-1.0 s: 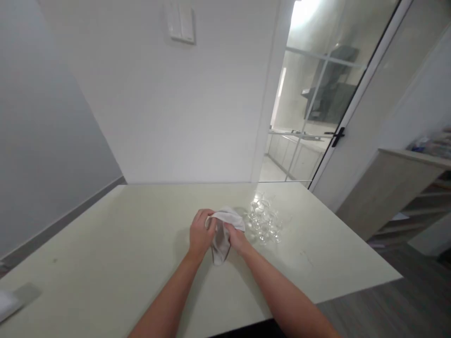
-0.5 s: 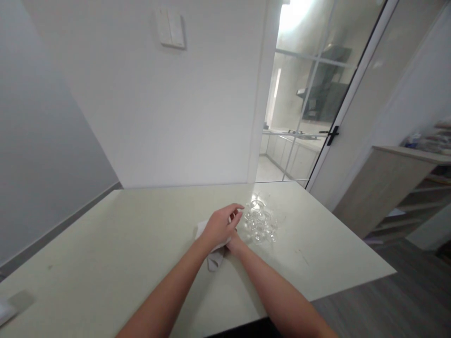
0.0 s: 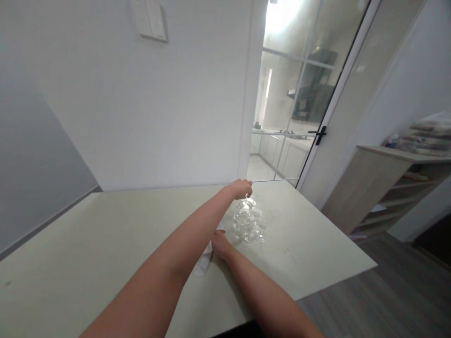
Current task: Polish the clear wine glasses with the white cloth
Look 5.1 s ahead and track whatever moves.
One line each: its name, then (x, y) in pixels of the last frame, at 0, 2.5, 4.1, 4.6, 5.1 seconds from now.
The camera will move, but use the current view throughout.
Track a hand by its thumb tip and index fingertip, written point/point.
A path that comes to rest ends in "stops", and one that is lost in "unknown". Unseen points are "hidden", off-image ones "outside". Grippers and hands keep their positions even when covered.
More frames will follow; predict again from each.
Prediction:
white cloth: (204, 260) hidden (195, 258) (208, 277) (201, 264)
clear wine glass: (245, 200) (138, 223) hidden hidden hidden
clear wine glass: hidden hidden (260, 227) (260, 225) (235, 212)
left hand: (244, 198)/(249, 199) (248, 208)/(252, 209) (149, 219)/(160, 209) (256, 217)/(265, 220) (226, 214)/(226, 217)

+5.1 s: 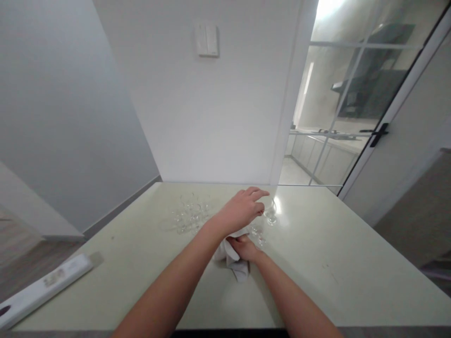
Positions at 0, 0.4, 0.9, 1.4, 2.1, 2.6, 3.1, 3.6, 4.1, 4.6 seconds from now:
white cloth: (233, 255) (229, 249) (230, 250) (230, 249) (230, 249) (236, 254) (232, 238) stops
left hand: (260, 213)/(260, 216) (168, 238)/(173, 240) (158, 232)/(157, 238) unknown

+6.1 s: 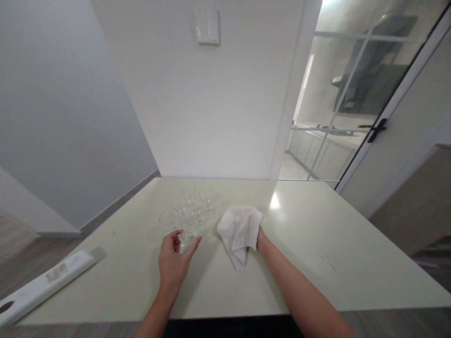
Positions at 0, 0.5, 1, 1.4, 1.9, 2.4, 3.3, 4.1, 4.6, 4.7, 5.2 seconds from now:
clear wine glass: (186, 240) (237, 222) (235, 222) (232, 227) (233, 226) (235, 222) (239, 230) stops
left hand: (198, 238)/(182, 232) (238, 228)/(240, 211) (224, 213)/(226, 221) (222, 213)/(224, 225) (232, 224)/(232, 228) (218, 212)/(220, 220) (222, 214)/(223, 223) stops

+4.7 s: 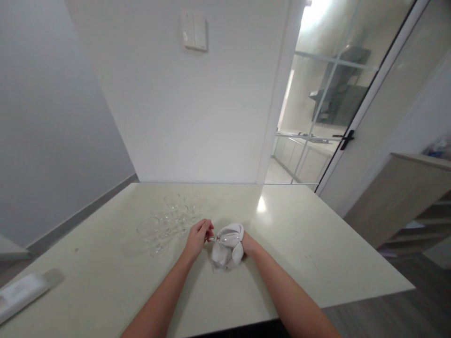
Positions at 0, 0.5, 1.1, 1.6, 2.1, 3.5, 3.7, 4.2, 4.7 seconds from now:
clear wine glass: (227, 238) (227, 238) (226, 238) (226, 236) (226, 236) (220, 228) stops
left hand: (212, 220)/(213, 230) (212, 222)/(213, 230) (209, 220)/(211, 229) (210, 220)/(212, 229) (209, 219)/(212, 229) (217, 228)/(220, 219) (222, 229)/(219, 216) (222, 229)/(222, 218) (223, 229)/(223, 217)

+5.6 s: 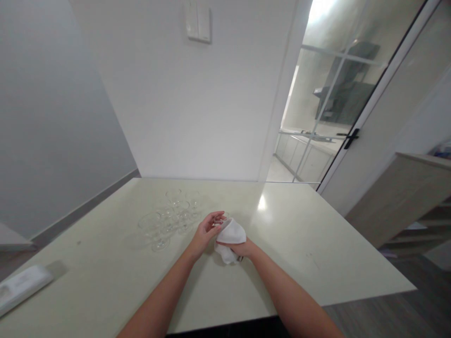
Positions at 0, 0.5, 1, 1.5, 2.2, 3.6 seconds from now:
clear wine glass: (223, 223) (221, 224) (224, 223) (222, 223) (221, 227) (214, 211)
left hand: (223, 226)/(223, 214) (225, 227)/(223, 215) (224, 230)/(220, 214) (223, 228)/(221, 214) (224, 234)/(221, 212) (223, 218)/(209, 201)
right hand: (217, 243)/(215, 224) (217, 241)/(214, 224) (218, 239)/(214, 226) (219, 240)/(216, 229) (227, 223)/(224, 225) (227, 223)/(227, 221)

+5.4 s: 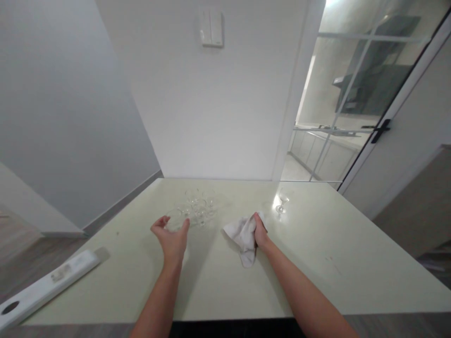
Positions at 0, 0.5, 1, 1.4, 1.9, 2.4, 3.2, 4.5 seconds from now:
white cloth: (243, 237) (244, 227) (245, 224) (246, 228) (247, 226) (243, 228) (245, 236) (244, 238)
clear wine glass: (175, 223) (235, 219) (234, 227) (235, 227) (233, 226) (231, 227) (232, 228) (233, 232)
left hand: (188, 219)/(161, 217) (235, 228)/(233, 210) (236, 234)/(238, 220) (235, 234)/(234, 223) (236, 231)/(232, 221) (232, 231)/(233, 221) (233, 227)/(231, 229) (232, 230)/(232, 230)
right hand: (255, 212)/(244, 224) (244, 228)/(237, 230) (239, 235)/(234, 220) (246, 220)/(239, 219) (238, 240)/(234, 234) (240, 226)/(238, 220) (242, 221)/(243, 222) (243, 218)/(243, 218)

